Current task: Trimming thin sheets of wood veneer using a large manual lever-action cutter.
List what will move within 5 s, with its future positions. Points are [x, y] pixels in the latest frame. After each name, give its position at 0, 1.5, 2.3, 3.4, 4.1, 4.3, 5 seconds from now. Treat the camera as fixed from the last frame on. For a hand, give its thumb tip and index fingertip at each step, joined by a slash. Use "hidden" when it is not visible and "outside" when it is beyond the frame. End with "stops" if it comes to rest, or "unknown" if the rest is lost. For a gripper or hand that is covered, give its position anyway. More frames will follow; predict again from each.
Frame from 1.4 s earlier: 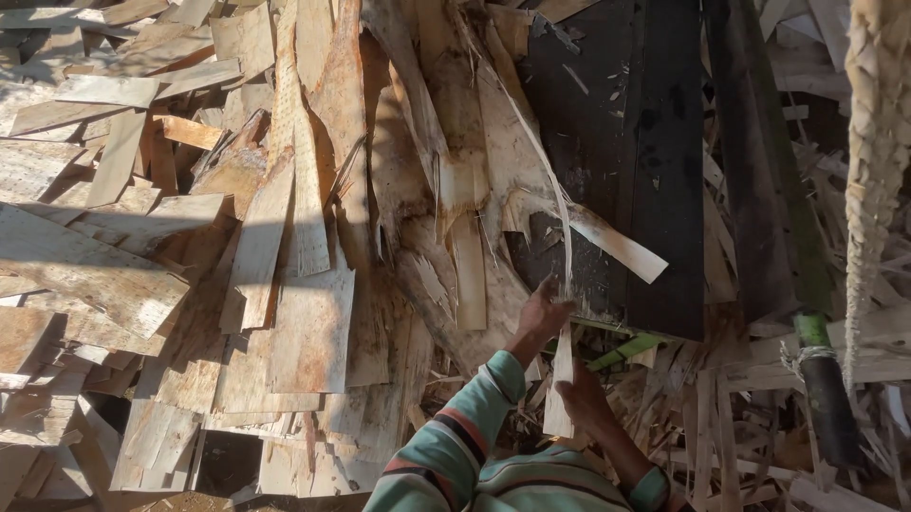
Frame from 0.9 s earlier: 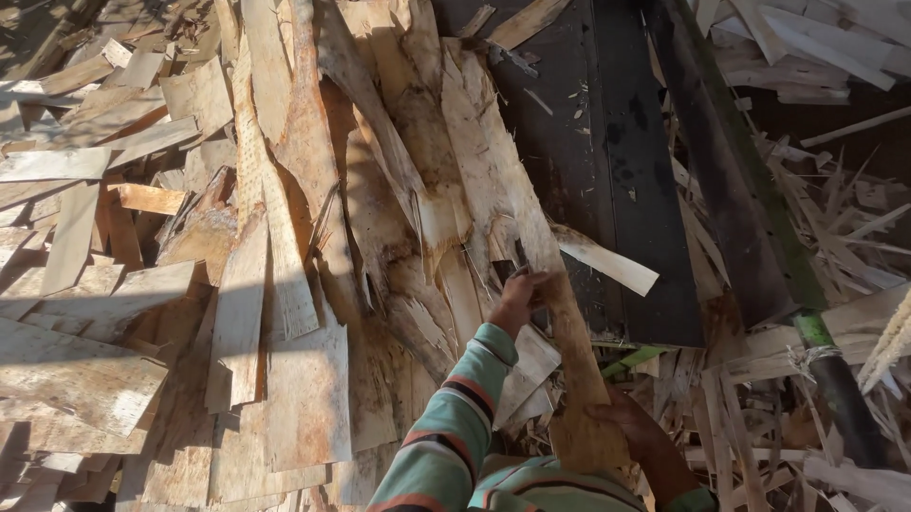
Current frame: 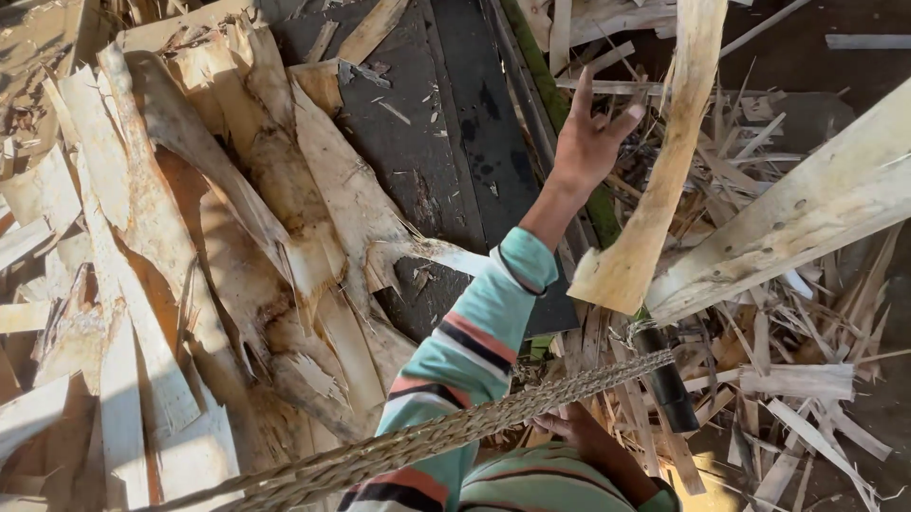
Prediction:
long veneer sheet with narrow square end: [344, 338] [353, 331] [386, 258] [316, 283] [332, 293] [324, 306] [343, 252]
pale veneer sheet with jagged end: [285, 192] [285, 192] [285, 192] [367, 253] [451, 230] [449, 226] [434, 242]
left hand: [638, 110]/[582, 68] [384, 422]/[383, 411] [396, 372]/[394, 357] [452, 417]/[443, 410] [426, 443]/[416, 440] [413, 447]/[414, 440] [354, 453]/[334, 447]
right hand: [538, 416]/[537, 425] [362, 340]/[363, 328] [452, 339]/[448, 312] [468, 353]/[470, 336] [495, 324]/[501, 297] [484, 299]/[487, 269] [497, 373]/[499, 363]

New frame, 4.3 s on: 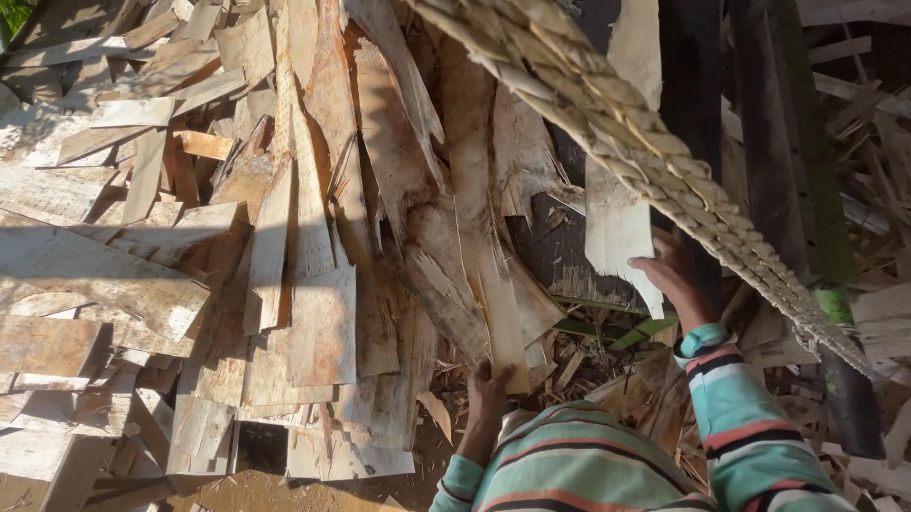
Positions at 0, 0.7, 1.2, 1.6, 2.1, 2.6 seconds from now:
long veneer sheet with narrow square end: [475, 206] [515, 161] stops
pale veneer sheet with jagged end: [621, 178] [608, 185] [747, 186] [747, 181] [750, 153] [752, 150]
green cutter blade lever with black handle: [811, 185] [811, 185] [811, 185] [811, 185] outside outside
left hand: [515, 365]/[511, 360] [462, 346]/[443, 334] [680, 336]/[667, 324] [696, 318]/[682, 304] [703, 285]/[675, 262] [712, 272]/[687, 255]
right hand: [629, 262]/[642, 235] [610, 337]/[609, 330] [718, 375]/[716, 360] [822, 366]/[802, 359] [860, 394]/[889, 355] [830, 390]/[856, 367]

